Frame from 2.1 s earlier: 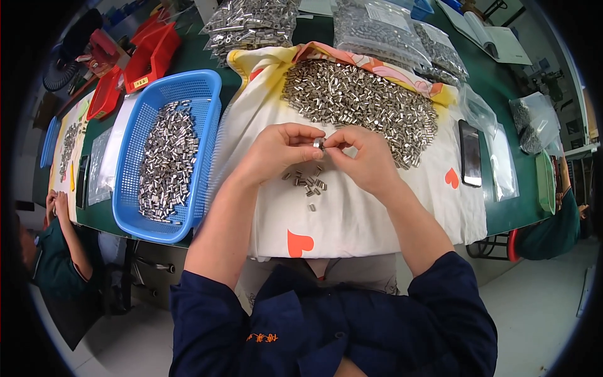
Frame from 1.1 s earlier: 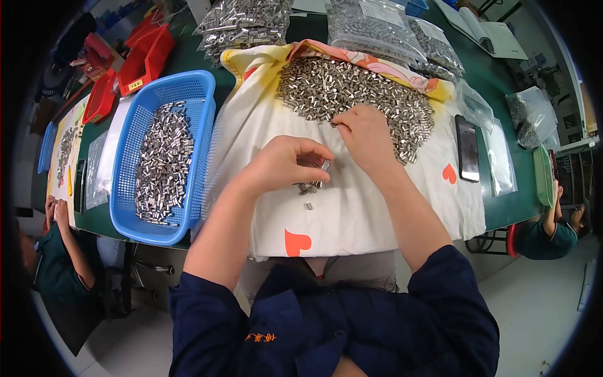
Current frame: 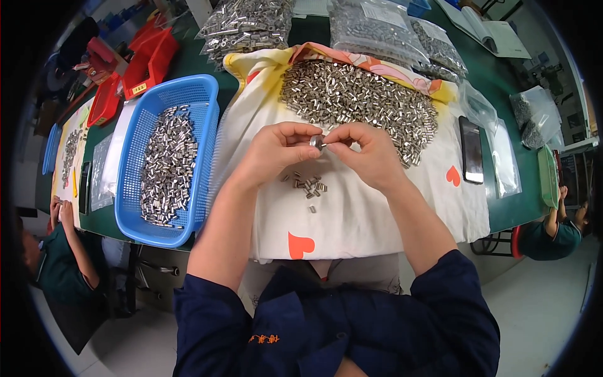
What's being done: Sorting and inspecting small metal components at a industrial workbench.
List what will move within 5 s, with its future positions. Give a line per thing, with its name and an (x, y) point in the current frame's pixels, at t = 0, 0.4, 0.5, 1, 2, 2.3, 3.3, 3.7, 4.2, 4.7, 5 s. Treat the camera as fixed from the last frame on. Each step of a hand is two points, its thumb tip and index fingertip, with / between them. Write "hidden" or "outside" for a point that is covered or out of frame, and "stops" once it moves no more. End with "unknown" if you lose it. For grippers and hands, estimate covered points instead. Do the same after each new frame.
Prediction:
round metal ring gauge: (316, 142) (318, 141) (318, 139) (318, 140) (318, 141) (316, 140) (320, 141) (318, 142) (312, 153) (309, 180) (313, 168)
left hand: (316, 154)/(319, 133) (318, 149)/(320, 132) (318, 148)/(321, 131) (318, 149)/(322, 133) (315, 149)/(318, 132) (314, 147)/(316, 133) (316, 150)/(320, 133) (316, 150)/(319, 135) (310, 163)/(316, 149) (303, 187)/(314, 170) (308, 173)/(316, 159)
right hand: (333, 147)/(329, 141) (333, 147)/(332, 143) (332, 147)/(332, 143) (333, 147)/(334, 142) (335, 144)/(330, 139) (346, 142)/(342, 138) (331, 149)/(333, 144) (331, 149)/(330, 145) (325, 157)/(325, 150) (327, 176)/(323, 173) (337, 153)/(335, 149)

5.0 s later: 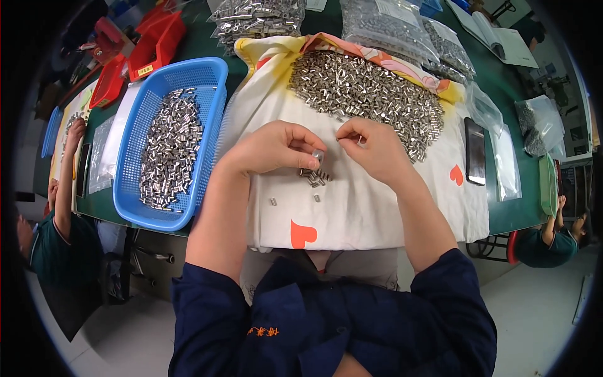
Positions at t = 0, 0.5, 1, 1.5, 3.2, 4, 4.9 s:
round metal ring gauge: (318, 156) (319, 139) (318, 148) (324, 164) (327, 146) (322, 135) (325, 138)
small metal sleeve: hidden hidden hidden hidden (355, 125) (327, 136) (332, 134)
left hand: (313, 162)/(321, 149) (317, 147)/(323, 133) (317, 157)/(322, 143) (317, 176)/(328, 159) (326, 159)/(331, 144) (321, 146)/(325, 130) (325, 148)/(329, 133)
right hand: (343, 143)/(341, 139) (333, 147)/(333, 142) (331, 152)/(331, 144) (341, 125)/(343, 122) (358, 128)/(360, 128) (335, 145)/(336, 138) (345, 138)/(343, 134)

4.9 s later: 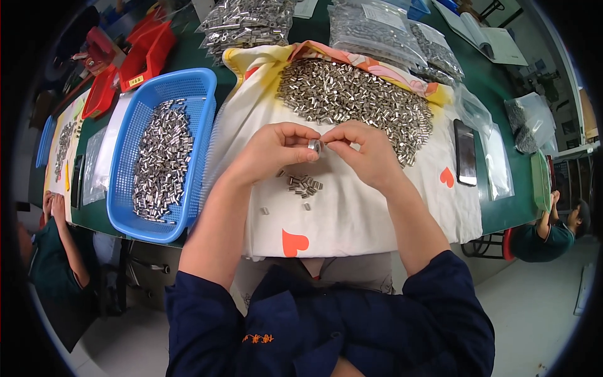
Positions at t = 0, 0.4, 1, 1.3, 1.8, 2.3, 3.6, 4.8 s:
small metal sleeve: (320, 142) (316, 144) (342, 128) hidden hidden hidden hidden hidden
small metal sleeve: hidden hidden hidden (351, 137) (319, 145) (318, 151) hidden hidden
right hand: (334, 146)/(331, 142) (326, 150)/(325, 146) (345, 139)/(346, 133) (354, 140)/(358, 138) (328, 149)/(326, 145) (324, 154)/(327, 148) (327, 151)/(328, 144) (327, 150)/(325, 144)

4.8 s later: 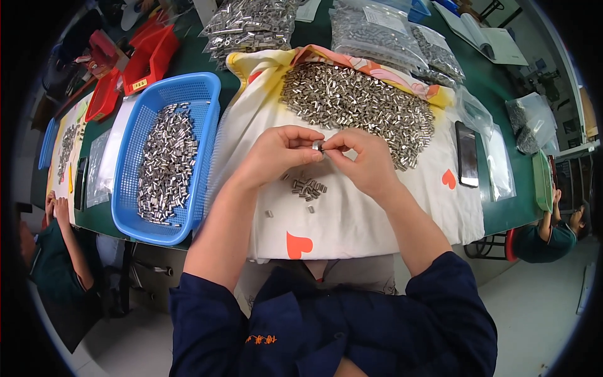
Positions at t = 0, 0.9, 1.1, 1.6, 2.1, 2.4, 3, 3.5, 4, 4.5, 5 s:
round metal ring gauge: (318, 146) (329, 175) (325, 189) (320, 191) (312, 179) (311, 162) (312, 146) (312, 165) (321, 172) (319, 188) (316, 150)
small metal sleeve: hidden hidden hidden (370, 116) (315, 143) (326, 131) (317, 148) (318, 158) hidden hidden hidden
left hand: (318, 156)/(322, 140) (325, 185)/(330, 169) (322, 199)/(327, 183) (317, 204)/(323, 188) (307, 189)/(318, 173) (306, 172)/(315, 154) (311, 152)/(312, 136) (309, 169)/(316, 153) (312, 181)/(322, 164) (313, 197)/(325, 181) (315, 160)/(320, 140)
right hand: (332, 153)/(329, 147) (368, 98)/(377, 84) (347, 110)/(349, 95) (374, 119)/(374, 114) (324, 143)/(322, 139) (335, 135)/(332, 129) (326, 153)/(323, 146) (327, 156)/(323, 146) (344, 334)/(341, 334) (353, 135)/(347, 128) (337, 138)/(335, 136)

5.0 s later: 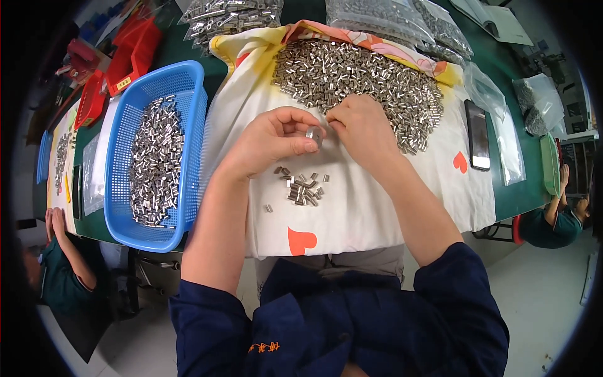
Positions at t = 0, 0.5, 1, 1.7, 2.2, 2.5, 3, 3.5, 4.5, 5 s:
round metal ring gauge: (314, 136) (313, 132) (311, 146) (323, 143) (326, 124) (324, 126) (310, 141) (317, 152) (315, 138) (338, 143)
small metal sleeve: (329, 123) (319, 135) (317, 145) hidden hidden hidden hidden hidden hidden hidden
small metal sleeve: hidden hidden hidden (343, 122) (335, 122) (330, 128) (317, 140) hidden hidden hidden
small metal sleeve: hidden hidden hidden hidden hidden hidden hidden (334, 119) (319, 138) hidden
left hand: (313, 148)/(317, 125) (313, 142)/(317, 121) (313, 156)/(316, 137) (324, 157)/(328, 137) (323, 137)/(325, 118) (325, 139)/(325, 120) (314, 154)/(316, 136) (315, 165)/(321, 146) (313, 148)/(317, 131) (326, 160)/(330, 141)
right hand: (336, 121)/(333, 119) (328, 138)/(327, 133) (329, 143)/(327, 135) (350, 124)/(351, 120) (340, 127)/(338, 122) (336, 131)/(333, 125) (326, 137)/(327, 129) (338, 122)/(339, 118) (326, 141)/(325, 133) (344, 117)/(343, 112)

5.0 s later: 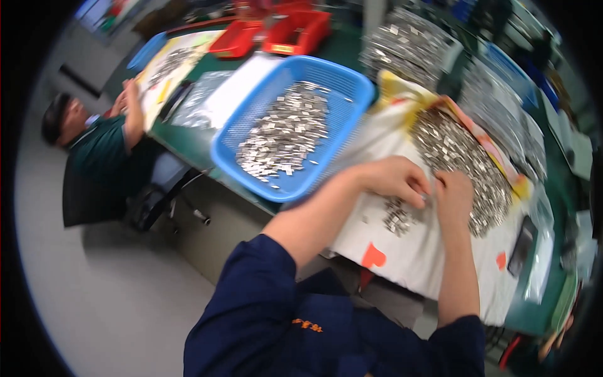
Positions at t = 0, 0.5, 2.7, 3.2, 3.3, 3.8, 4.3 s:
round metal ring gauge: (427, 198) (420, 195) (409, 197) (412, 178) (413, 177) (412, 181) (411, 196)
small metal sleeve: hidden hidden (432, 179) (416, 181) (417, 181) (416, 183) hidden
left hand: (414, 206)/(421, 194) (414, 204)/(421, 194) (404, 203)/(413, 194) (410, 184)/(415, 172) (411, 185)/(416, 172) (407, 189)/(415, 177) (406, 205)/(415, 193)
right hand: (435, 182)/(436, 177) (434, 184)/(435, 180) (434, 182)/(436, 181) (421, 186)/(421, 182) (420, 187)/(421, 182) (418, 190)/(421, 183) (431, 176)/(432, 174)

